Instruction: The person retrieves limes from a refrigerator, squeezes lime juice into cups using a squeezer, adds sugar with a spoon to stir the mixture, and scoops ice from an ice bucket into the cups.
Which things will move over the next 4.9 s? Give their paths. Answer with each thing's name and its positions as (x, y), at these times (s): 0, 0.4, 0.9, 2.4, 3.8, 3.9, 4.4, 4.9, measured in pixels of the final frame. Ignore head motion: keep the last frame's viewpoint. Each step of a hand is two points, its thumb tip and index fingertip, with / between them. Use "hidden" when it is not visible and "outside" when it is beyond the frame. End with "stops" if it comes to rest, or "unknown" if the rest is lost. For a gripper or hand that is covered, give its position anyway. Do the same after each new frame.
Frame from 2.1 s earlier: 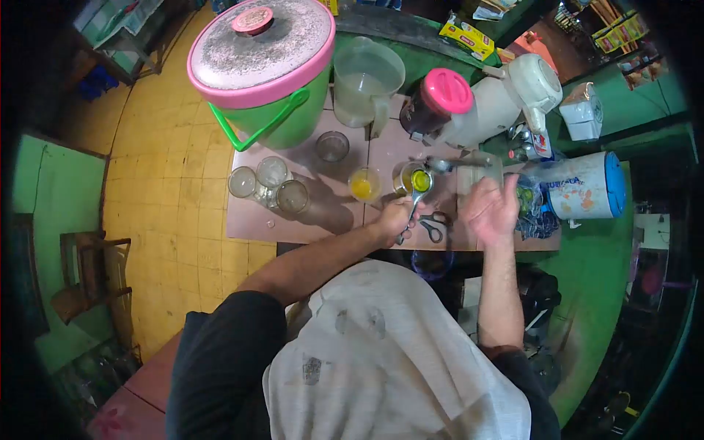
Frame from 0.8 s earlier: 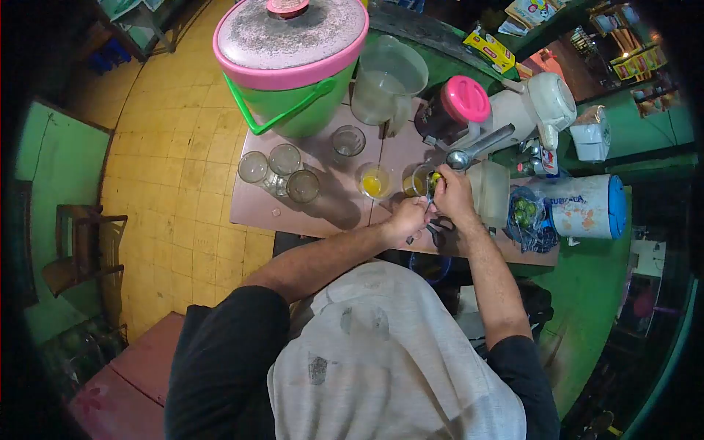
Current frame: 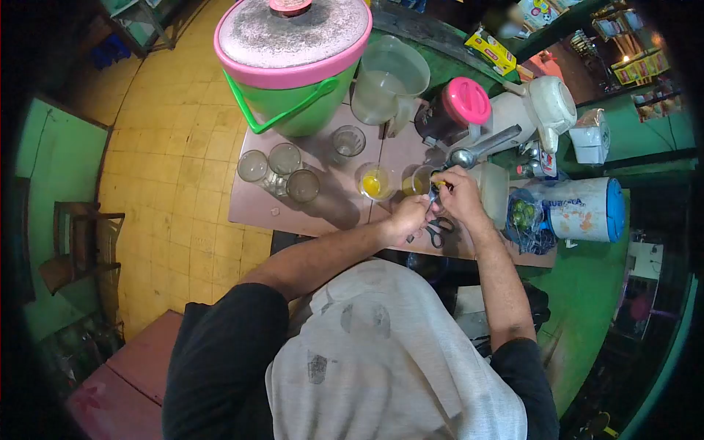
metal lime squeezer: (440, 178) (442, 177) (445, 178) (452, 172) stops
left hand: (427, 198)/(436, 211) (433, 201)/(439, 210) (432, 200)/(437, 210) (435, 191)/(437, 207) (433, 171)/(428, 189) (433, 171)/(427, 189) (432, 172)/(424, 190) (428, 177)/(420, 192)
right hand: (443, 187)/(436, 177) (445, 183)/(442, 172) (444, 186)/(440, 177) (447, 179)/(443, 171) (446, 175)/(441, 163) (444, 175)/(439, 165) (441, 175)/(438, 170) (442, 178)/(439, 174)

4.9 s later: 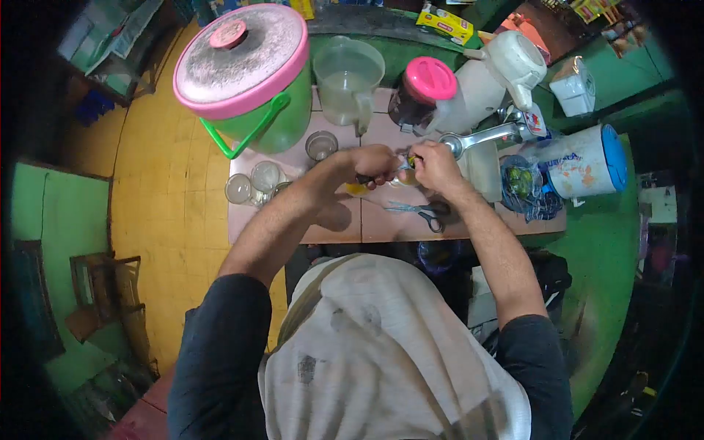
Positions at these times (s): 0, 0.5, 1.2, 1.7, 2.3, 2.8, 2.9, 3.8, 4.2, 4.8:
metal lime squeezer: (422, 155) (446, 162) (469, 183) (526, 264) (576, 259) (531, 169) (530, 173) (547, 178) stops
lime half: (412, 162) (443, 182) hidden hidden hidden hidden hidden hidden hidden hidden
clear plastic cup of juice: (403, 179) (403, 179) (403, 179) (403, 179) (403, 179) (403, 179) (403, 179) (403, 179) (403, 174) (427, 164)
rectangular plastic sugar container: (482, 174) (482, 174) (482, 174) (482, 174) (482, 174) (482, 174) (482, 174) (482, 174) (472, 177) (467, 173)
translucent rectangular lid: (483, 173) (483, 173) (483, 173) (483, 173) (483, 173) (483, 173) (483, 173) (483, 173) (469, 176) (525, 170)
left hand: (402, 163)/(399, 180) (404, 176)/(401, 192) (395, 184)/(399, 196) (482, 264)/(478, 261) (451, 238)/(445, 242) (387, 240)/(393, 247) (367, 242)/(374, 245) (391, 223)/(391, 217) (428, 189)/(409, 170) (443, 180)/(434, 150)
right hand: (417, 162)/(413, 158) (446, 185)/(448, 177) (490, 261)/(483, 259) (517, 287)/(503, 284) (565, 268)/(562, 258) (518, 180)/(517, 167) (520, 175)/(522, 165) (486, 152)/(499, 141) (462, 152)/(479, 136) (551, 163)/(556, 159)

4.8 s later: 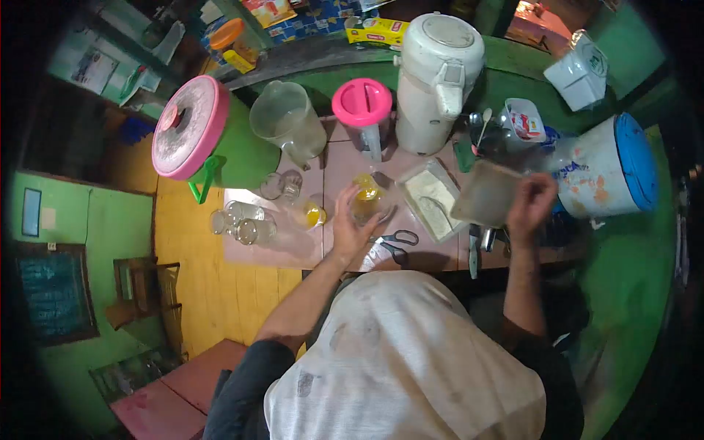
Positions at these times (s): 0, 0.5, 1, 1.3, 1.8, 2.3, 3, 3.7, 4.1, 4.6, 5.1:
clear plastic cup of juice: (367, 196) (362, 224) (352, 228) (353, 227) (375, 212) (382, 209) (379, 205) (382, 207) (371, 201) stops
clear plastic cup of juice: (313, 214) (313, 214) (313, 214) (313, 214) (313, 214) (313, 214) (313, 214) (313, 214) (313, 214) (313, 214) (342, 238)
translucent rectangular lid: (488, 195) (504, 203) stops
metal sugar spoon: (438, 208) (438, 208) (430, 204) (436, 197) (428, 200) (434, 201) (430, 202) (380, 208) (424, 192) (422, 199) (425, 205)
left hand: (377, 214)/(356, 185) (373, 240)/(357, 209) (360, 248)/(345, 215) (360, 244)/(345, 211) (378, 231)/(372, 198) (385, 228)/(381, 195) (381, 222)/(374, 190) (386, 223)/(379, 190) (381, 220)/(370, 189) (327, 244)/(310, 237) (348, 255)/(346, 231)
right hand: (522, 182)/(533, 176) (532, 186)/(540, 180) (448, 219)/(451, 220) (454, 202)/(458, 192) (442, 214)/(442, 219) (440, 214)/(442, 210) (451, 210)/(449, 215) (398, 213)/(402, 212) (439, 200)/(443, 198) (433, 206)/(435, 208) (446, 210)/(446, 216)

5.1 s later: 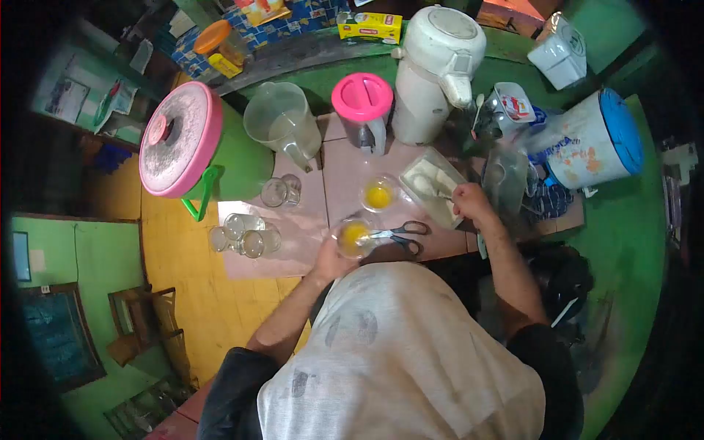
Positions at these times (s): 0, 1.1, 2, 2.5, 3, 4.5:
clear plastic cup of juice: (353, 236) (412, 218) (419, 219) (407, 234) (330, 224) (332, 217)
translucent rectangular lid: (505, 180) (505, 180) (505, 180) (505, 180) (505, 180) (436, 186)
metal sugar spoon: (436, 192) (465, 181) (457, 203) (449, 183) (451, 187) hidden
left hand: (366, 253)/(359, 229) (418, 232)/(412, 203) (425, 234)/(418, 202) (414, 249)/(408, 214) (345, 233)/(328, 215) (343, 231)/(327, 210)
right hand: (453, 195)/(454, 201) (472, 195)/(474, 197) (478, 211)/(477, 215) (464, 194)/(466, 194) (466, 192)/(467, 194) (464, 190)/(465, 174)

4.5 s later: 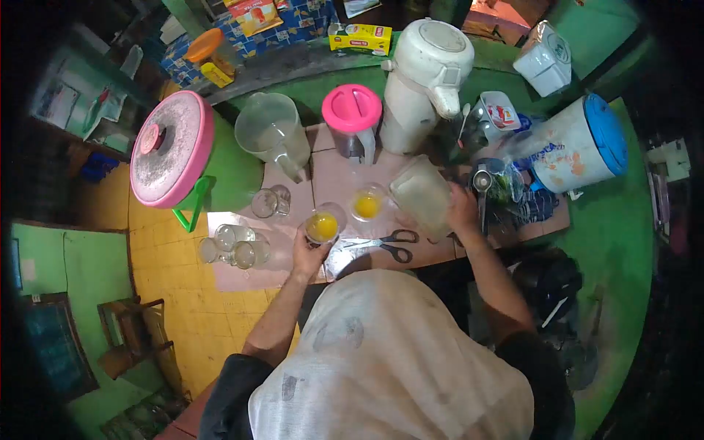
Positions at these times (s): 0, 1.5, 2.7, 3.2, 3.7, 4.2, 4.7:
clear plastic cup of juice: (367, 205) (364, 206) (436, 136) (437, 136) (437, 145) (381, 205) (370, 207)
clear plastic cup of juice: (322, 227) (325, 225) (325, 225) (325, 225) (325, 225) (316, 232) (341, 219)
left hand: (333, 241)/(317, 221) (254, 265)/(229, 243) (452, 64)/(445, 46) (459, 71)/(453, 50) (442, 98)/(443, 53) (318, 248)/(315, 211) (341, 244)/(333, 183)
right hand: (452, 198)/(452, 182) (365, 225)/(359, 180) (418, 144)/(471, 97) (422, 145)/(472, 103) (425, 141)/(483, 105) (372, 223)/(406, 165) (351, 244)/(368, 184)

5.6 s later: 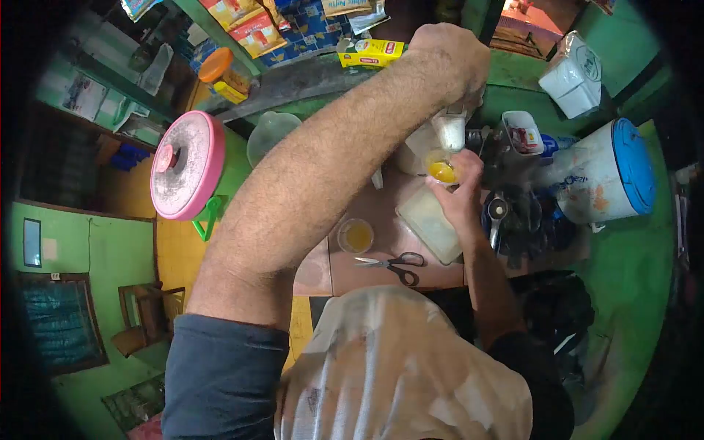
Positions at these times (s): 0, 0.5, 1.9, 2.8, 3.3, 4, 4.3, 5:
clear plastic cup of juice: (443, 168) (443, 173) (417, 229) (319, 253) (317, 254) (312, 250) (304, 255) hidden
long stirring spoon: hidden hidden (480, 147) (480, 147) (479, 146) (478, 161) (304, 296) (316, 254)
left hand: (472, 101)/(456, 75) (464, 93)/(464, 76) (398, 262)/(410, 206) (326, 269)/(308, 236) (339, 272)/(328, 243) (339, 276)/(344, 252) (353, 264)/(349, 221) (330, 270)/(331, 253)
right hand: (429, 180)/(461, 153) (429, 183)/(459, 157) (401, 248)/(430, 207) (501, 134)/(504, 137) (489, 130)/(489, 128) (509, 133)/(513, 134) (377, 289)/(371, 278) (340, 242)/(340, 237)

